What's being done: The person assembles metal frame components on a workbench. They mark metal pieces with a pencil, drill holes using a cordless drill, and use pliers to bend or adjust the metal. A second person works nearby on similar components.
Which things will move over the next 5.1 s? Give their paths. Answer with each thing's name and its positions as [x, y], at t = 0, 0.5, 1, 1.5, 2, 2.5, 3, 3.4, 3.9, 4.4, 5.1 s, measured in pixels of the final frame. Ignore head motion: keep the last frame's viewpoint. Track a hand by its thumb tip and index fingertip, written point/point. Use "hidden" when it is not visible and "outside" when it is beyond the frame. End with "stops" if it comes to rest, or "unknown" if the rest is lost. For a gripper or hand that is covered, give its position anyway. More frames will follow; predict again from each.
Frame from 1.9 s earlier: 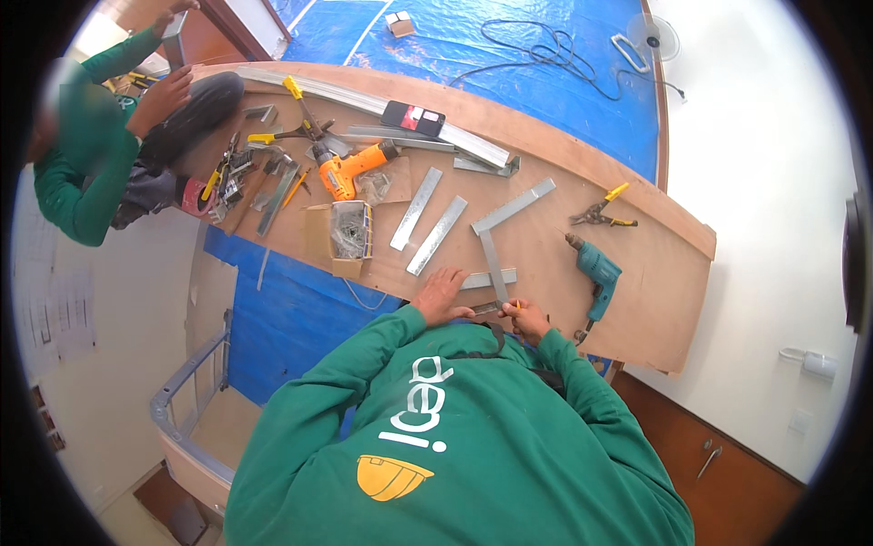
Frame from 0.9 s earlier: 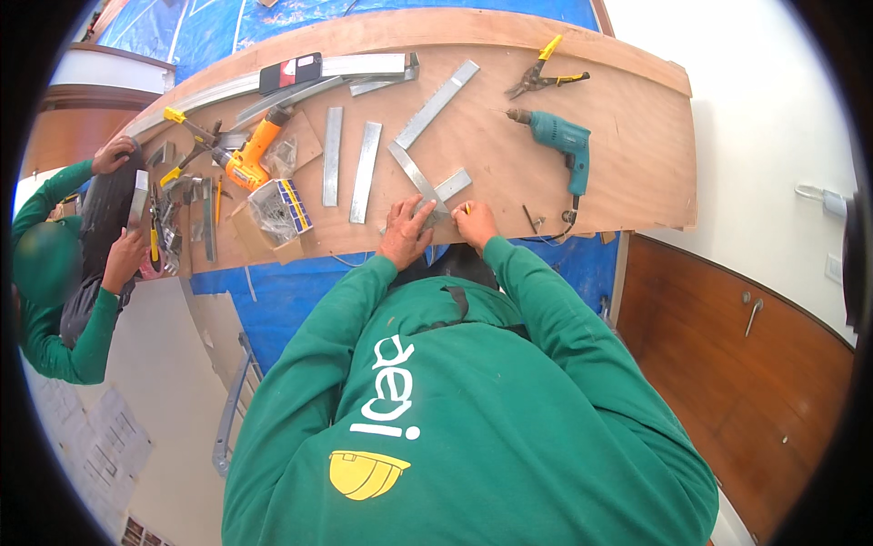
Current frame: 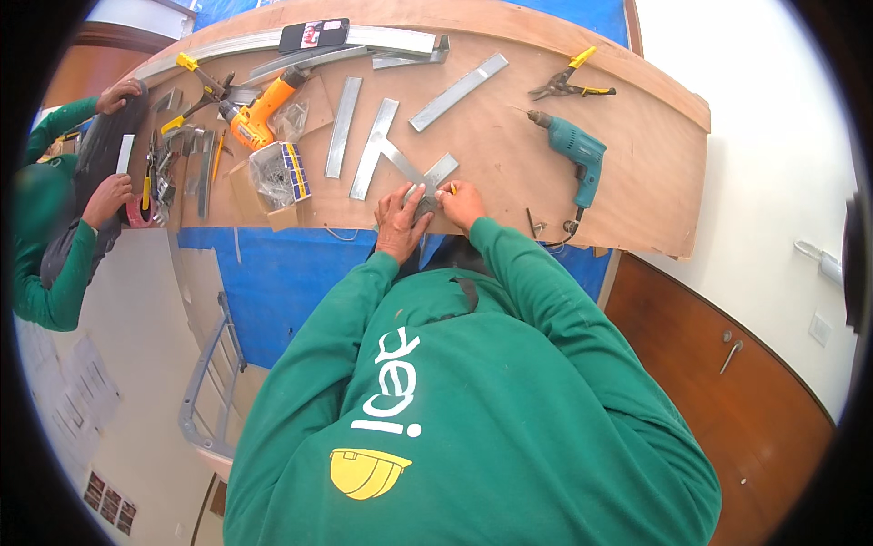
steel try square: [406, 169] [405, 169] [397, 165] [396, 167] [398, 164] [396, 166] [400, 161] [402, 151] [333, 147] [273, 261] [514, 171]
yellow pencil: [452, 188] [454, 188] [456, 173] [429, 180] [428, 178] [428, 179] [480, 187] [493, 205] [507, 224] [487, 213] [534, 179]
left hand: [428, 219]/[423, 187] [428, 216]/[424, 186] [432, 212]/[427, 182] [432, 213]/[428, 182] [431, 214]/[428, 182] [432, 214]/[429, 182] [426, 200]/[423, 187] [425, 198]/[427, 174] [399, 196]/[394, 162] [331, 250]/[317, 217] [424, 205]/[423, 177]
right hand: [437, 194]/[439, 196] [445, 192]/[449, 188] [465, 174]/[458, 165] [439, 176]/[438, 173] [440, 183]/[441, 178] [440, 178]/[445, 177] [484, 183]/[484, 183] [508, 194]/[504, 191] [516, 222]/[515, 215] [485, 209]/[488, 215] [523, 176]/[526, 179]

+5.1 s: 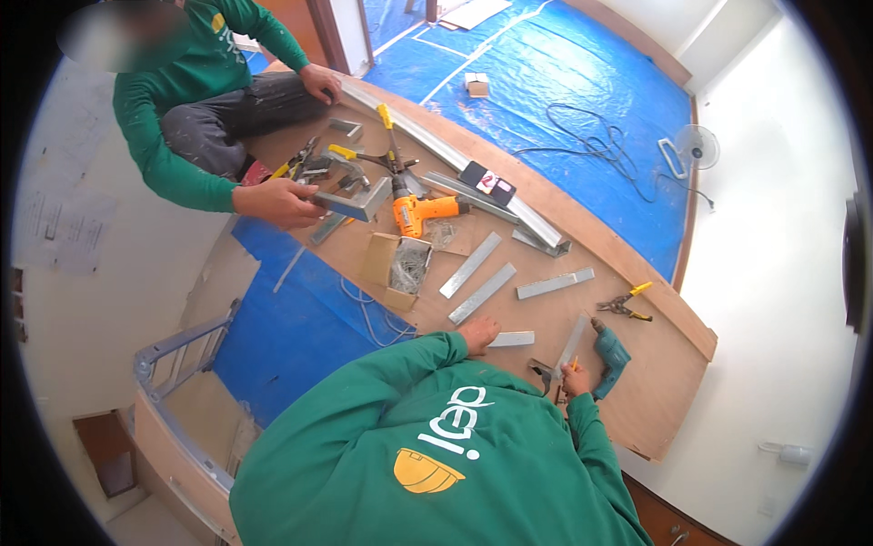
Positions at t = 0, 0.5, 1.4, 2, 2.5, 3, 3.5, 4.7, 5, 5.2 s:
steel try square: [566, 355] [565, 349] [565, 333] stops
flat galvanized metal strip: [501, 340] [332, 246] [315, 189] [363, 234] hidden hidden hidden hidden hidden hidden
L-shaped metal bracket: [352, 206] [352, 206] [354, 214] [481, 347] [480, 366] [494, 375] [470, 354] [486, 352] [489, 354] [481, 351]
teal power drill: [611, 352] [611, 352] [611, 352] [611, 352] [609, 349] [617, 352] [622, 355] [537, 397] [547, 390] [566, 371]
left hand: [484, 351]/[495, 331] [340, 270]/[326, 255] [340, 227]/[349, 202] [463, 359]/[467, 339] [494, 387]/[478, 371] [518, 394]/[498, 378] [488, 372]/[470, 363] [482, 374]/[473, 363] [488, 367]/[485, 361] [483, 363]/[473, 363]
right hand: [561, 363]/[562, 366] [557, 361]/[555, 365] [556, 374]/[560, 373] [569, 351]/[576, 350] [599, 365]/[616, 365] [600, 365]/[600, 354] [604, 366]/[601, 358] [554, 405]/[550, 373] [555, 396]/[554, 363] [562, 376]/[569, 348]

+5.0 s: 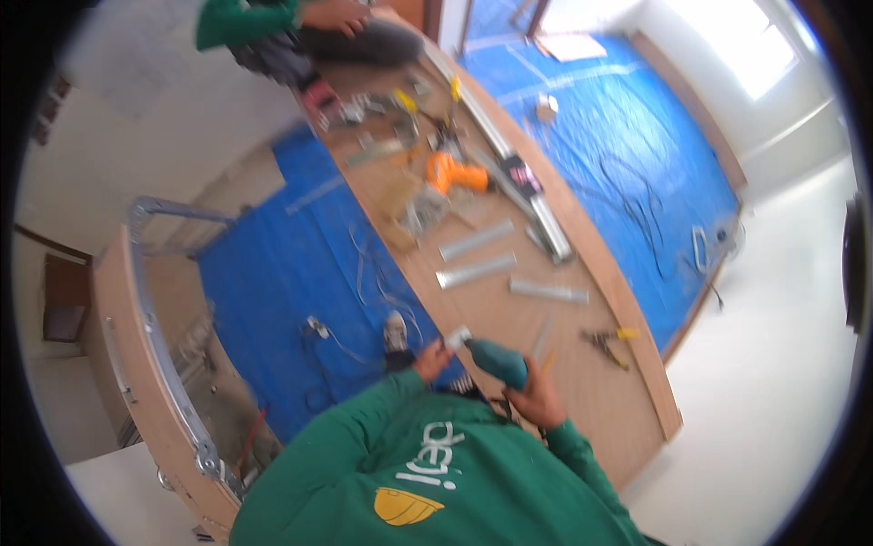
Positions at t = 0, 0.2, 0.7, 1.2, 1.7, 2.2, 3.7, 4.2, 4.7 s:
teal power drill: [499, 363] [525, 346] [585, 340] [524, 363] [487, 353] [471, 362] [459, 350] [450, 350] [447, 351]
left hand: [451, 347]/[449, 342] [447, 344]/[437, 342] [442, 329]/[444, 331] [435, 331]/[447, 337] [447, 341]/[457, 356] stops
right hand: [505, 387]/[516, 353] [520, 366]/[536, 341] [566, 356]/[581, 338] [520, 386]/[534, 361] [504, 399]/[519, 365] [503, 401]/[504, 363] [501, 378]/[497, 345] [495, 380]/[489, 346] [491, 383]/[486, 349]

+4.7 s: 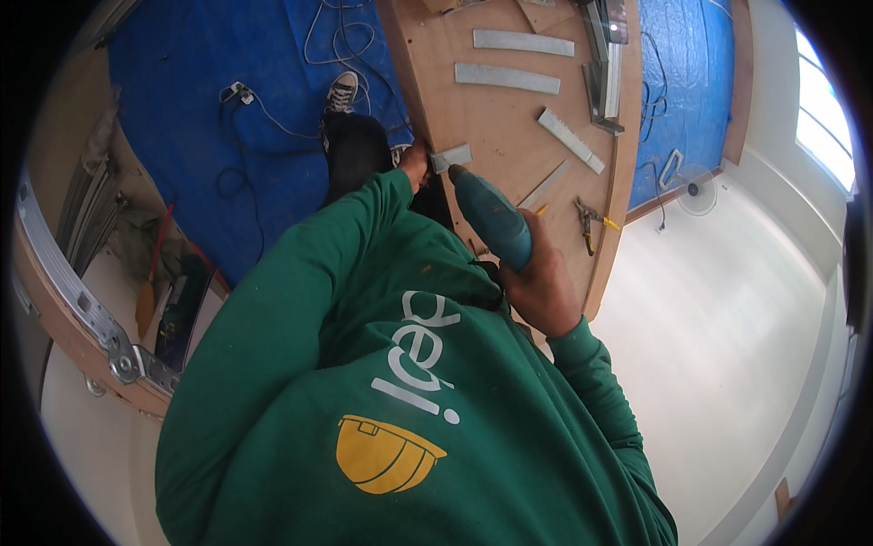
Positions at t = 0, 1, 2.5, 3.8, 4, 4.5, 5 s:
teal power drill: [492, 220] [489, 215] [491, 214] [492, 214] [492, 213] [482, 205] [548, 231]
right hand: [506, 260]/[516, 212] [500, 260]/[514, 209] [501, 262]/[513, 211] [502, 260]/[514, 211] [502, 261]/[514, 212] [495, 253]/[508, 203] [536, 280]/[561, 238]

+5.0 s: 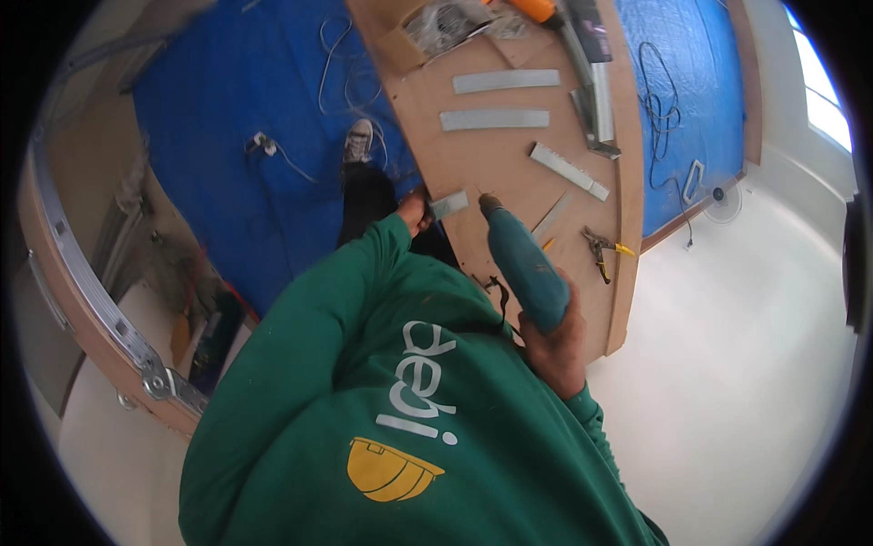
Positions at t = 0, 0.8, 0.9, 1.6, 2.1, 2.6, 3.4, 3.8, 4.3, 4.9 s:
L-shaped metal bracket: [447, 205] [417, 199] [420, 200] [476, 206] [510, 142] [481, 84] [518, 77] [509, 95] [533, 52] [524, 51]
teal power drill: [527, 268] [566, 327] [562, 325] [555, 321] [546, 319] stops
left hand: [425, 181]/[436, 196] [375, 166]/[379, 173] [373, 163]/[377, 168] [447, 174]/[440, 162] [488, 99]/[479, 99] [471, 39]/[466, 55] [475, 29]/[475, 27] [466, 51]/[472, 66] [499, 42]/[489, 56] [485, 83]/[489, 68]
right hand: [528, 315]/[551, 272] [533, 321]/[533, 309] [528, 318]/[527, 308] [520, 314]/[518, 306] [508, 317]/[499, 318] [463, 314]/[455, 319] [431, 295]/[430, 297] [426, 292]/[427, 291] [436, 296]/[436, 293] [463, 315]/[457, 312]

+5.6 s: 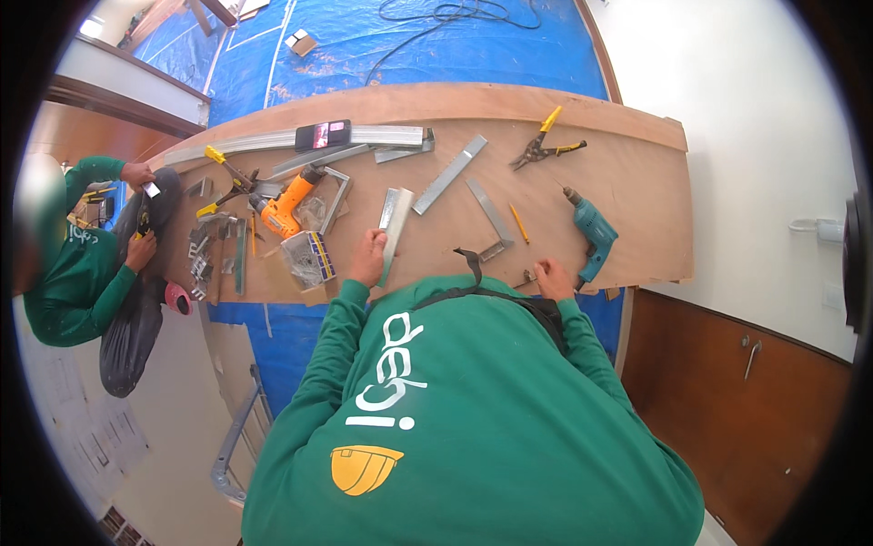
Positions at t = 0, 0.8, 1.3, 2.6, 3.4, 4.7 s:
steel try square: [491, 214] [491, 214] [496, 215] [442, 251] stops
yellow pencil: [520, 224] [523, 229] [524, 232] [473, 271] [459, 263] [458, 261]
flat galvanized metal strip: [393, 235] [423, 241] [431, 250] [439, 278] stops
left hand: [383, 234]/[386, 235] [419, 257]/[414, 237] [432, 269]/[428, 247] [450, 291]/[451, 267] [446, 284]/[451, 262] [445, 286]/[449, 263]
right hand: [534, 265]/[538, 265] [518, 232]/[530, 225] [508, 240]/[536, 240] [459, 272]/[462, 276] [460, 263]/[461, 256] [458, 262]/[461, 255]

